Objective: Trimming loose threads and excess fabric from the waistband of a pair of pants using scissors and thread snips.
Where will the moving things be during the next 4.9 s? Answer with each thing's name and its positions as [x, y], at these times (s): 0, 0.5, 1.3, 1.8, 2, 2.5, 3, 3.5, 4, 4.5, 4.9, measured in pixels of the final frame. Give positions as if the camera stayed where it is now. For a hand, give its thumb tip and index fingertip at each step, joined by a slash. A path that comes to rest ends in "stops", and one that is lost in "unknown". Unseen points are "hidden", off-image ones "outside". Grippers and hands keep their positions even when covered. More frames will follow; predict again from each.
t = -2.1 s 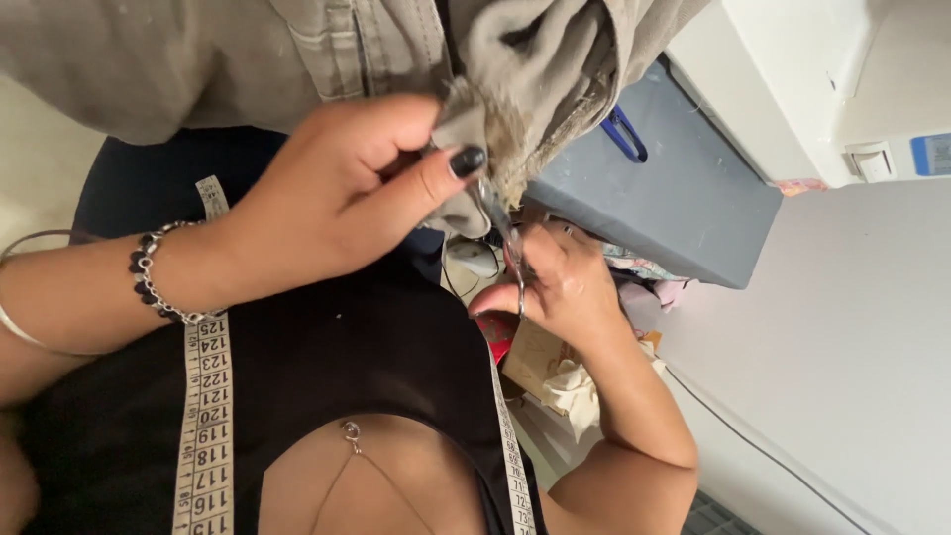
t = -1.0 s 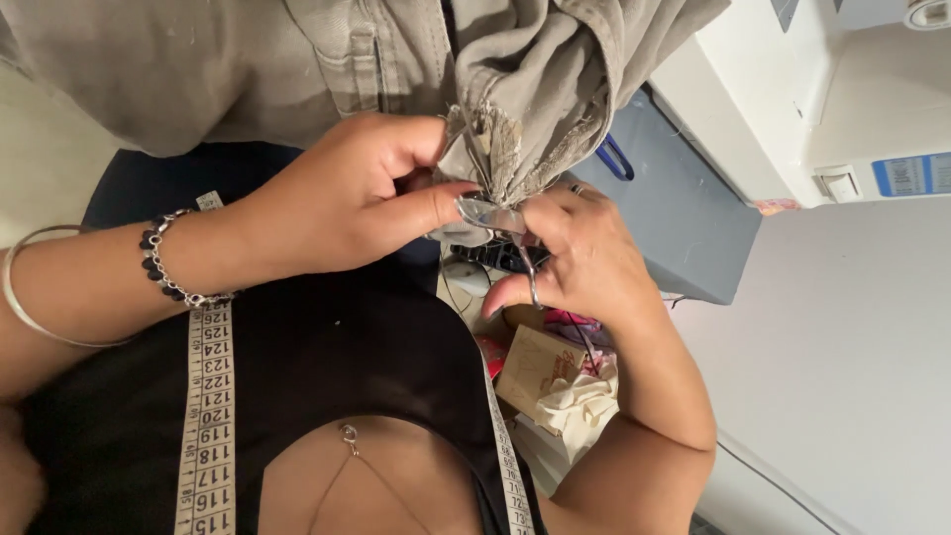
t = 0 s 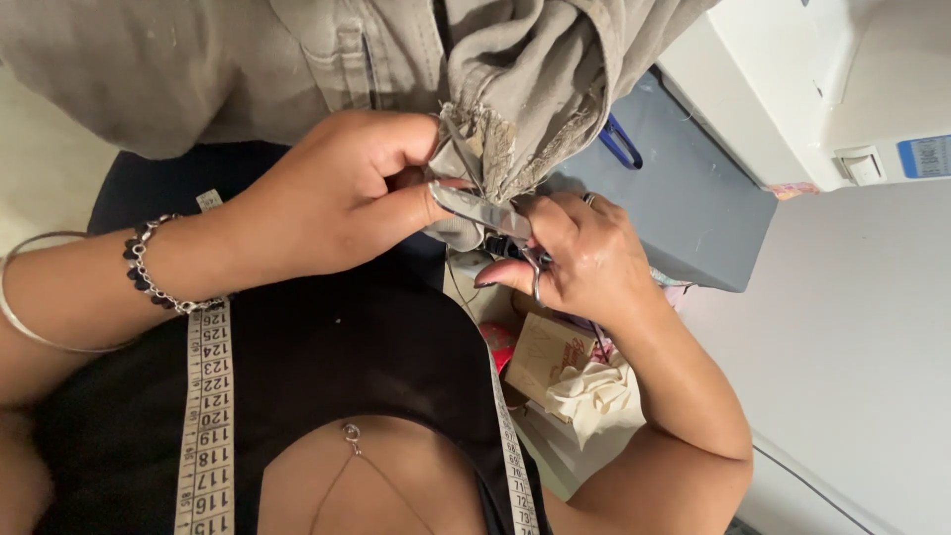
grey-beige pants: [409, 62] [410, 63] [409, 62] [409, 67] [407, 64] [410, 64] [408, 56] [398, 68] [388, 59] [266, 41] outside
large silver scissors: [508, 221] [505, 219] [503, 215] [499, 216] [501, 205] [683, 197] [687, 76] [661, 137] [688, 134] [683, 125] [711, 61]
left hand: [459, 193]/[393, 199] [466, 191]/[398, 199] [440, 199]/[418, 204] [462, 198]/[400, 205] [450, 199]/[412, 199] [467, 187]/[413, 206] [480, 182]/[457, 233] [455, 175]/[449, 215] [439, 183]/[394, 191] [490, 134]/[463, 119] [498, 35]/outside
right hand: [483, 281]/[540, 234] [481, 274]/[535, 217] [479, 268]/[538, 214] [473, 286]/[542, 220] [476, 269]/[540, 220] [546, 244]/[589, 186] [595, 112]/[586, 116] [545, 199]/[565, 195] [569, 163]/[581, 184] [569, 186]/[565, 123] outside/[694, 71]

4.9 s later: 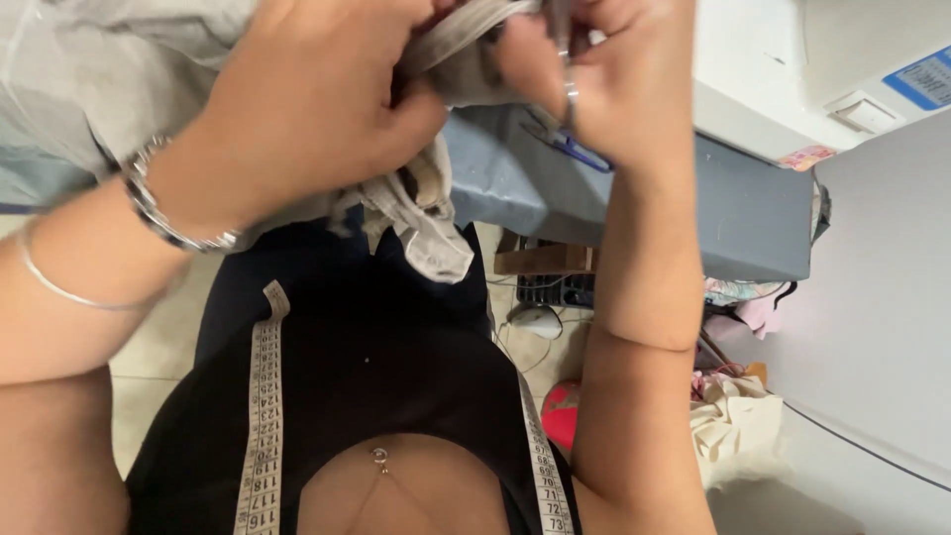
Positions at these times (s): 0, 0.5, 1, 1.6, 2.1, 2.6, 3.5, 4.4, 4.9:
grey-beige pants: [186, 74] [229, 55] [270, 59] [302, 73] [364, 152] [371, 155] [365, 135] [384, 138] [362, 138]
large silver scissors: [565, 52] [614, 21] [609, 40] [603, 64] [565, 203] [568, 192] [562, 129] [689, 164] [633, 151]
left hand: [408, 82]/[417, 47] [434, 120]/[462, 131] [466, 140]/[469, 153] [437, 180]/[448, 145] [384, 229]/[395, 206] [369, 198]/[384, 221] [462, 203]/[446, 204] [467, 187]/[462, 177] [459, 189]/[464, 176]
right hand: [504, 20]/[561, 63] [524, 23]/[597, 32] unknown

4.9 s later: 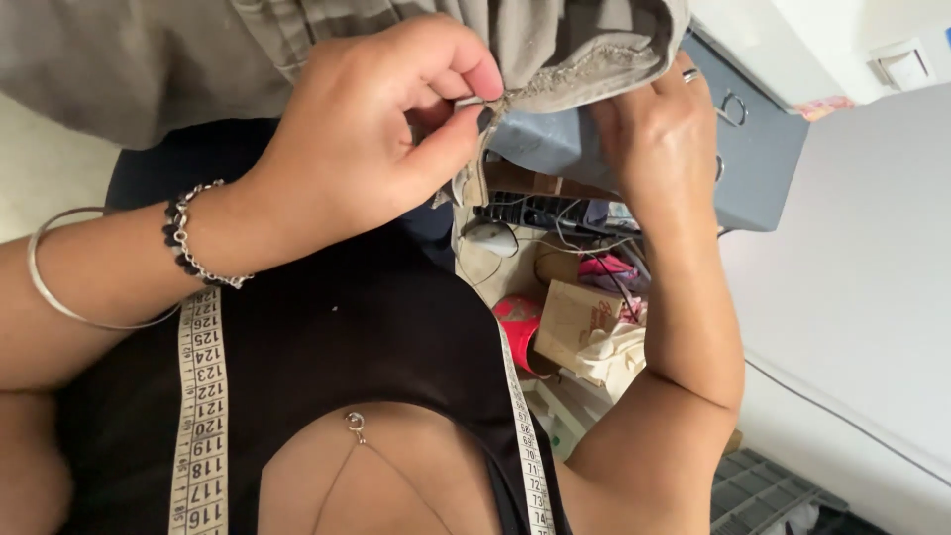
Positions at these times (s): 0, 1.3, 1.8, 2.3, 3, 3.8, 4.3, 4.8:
grey-beige pants: [334, 22] [324, 3] [373, 7] [376, 11] [379, 14] [383, 28] [367, 26] [339, 40]
blue thread snips: hidden [620, 102] [575, 89] [591, 171] [535, 156] [526, 153] [540, 181] [551, 187]
left hand: [470, 119]/[481, 103] [483, 103]/[465, 104] [492, 113]/[495, 103] [490, 121]/[502, 99] [484, 118]/[493, 95] [489, 131]/[499, 106] [460, 146]/[493, 106] [463, 155]/[440, 126]
right hand: [608, 83]/[622, 76] [568, 80]/[578, 73] [542, 80]/[549, 68] [583, 176]/[552, 177] [554, 156]/[510, 195] [548, 159]/[523, 205] [497, 165]/[530, 149] [518, 168]/[523, 169]

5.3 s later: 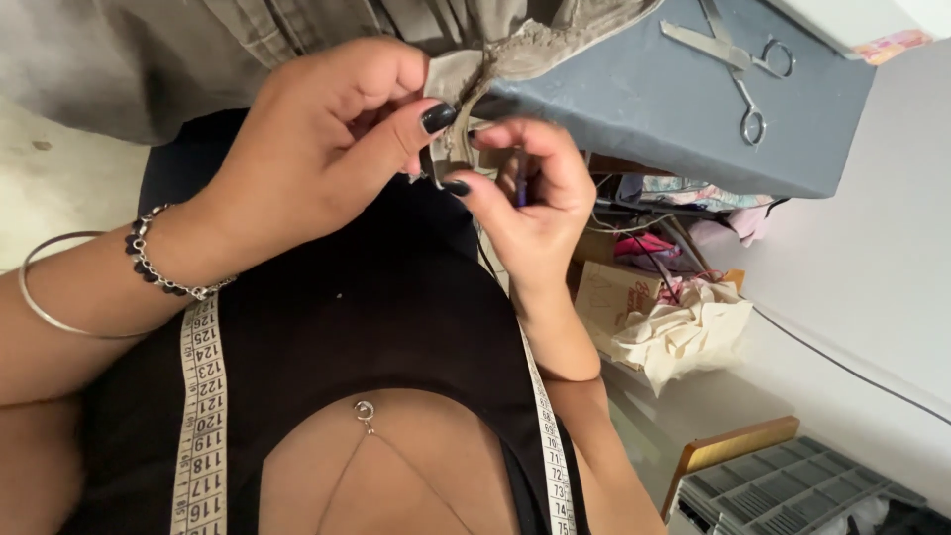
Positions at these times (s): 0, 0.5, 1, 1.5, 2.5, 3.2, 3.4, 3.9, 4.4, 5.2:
grey-beige pants: [342, 24] [356, 54] [346, 52] [351, 54] [348, 38] [348, 43] [345, 47] stops
blue thread snips: [522, 178] [511, 192] [519, 178] [528, 196] [491, 176] [510, 178] [507, 193] [503, 184] [500, 191] [520, 182]
left hand: [436, 106]/[410, 130] [447, 168]/[422, 164] [415, 161]/[404, 152] [413, 157]/[420, 163] [399, 122]/[391, 136] [407, 140]/[404, 133] [458, 169]/[405, 150] [425, 165]/[410, 154] [438, 124]/[413, 123] [434, 136]/[409, 157]
right hand: [465, 171]/[503, 132] [468, 176]/[493, 146] [471, 173]/[477, 143] [490, 196]/[493, 186] [442, 160]/[452, 141] [467, 161]/[476, 151] [472, 176]/[474, 171] [457, 178]/[474, 166] [461, 176]/[473, 171] [494, 173]/[507, 147]

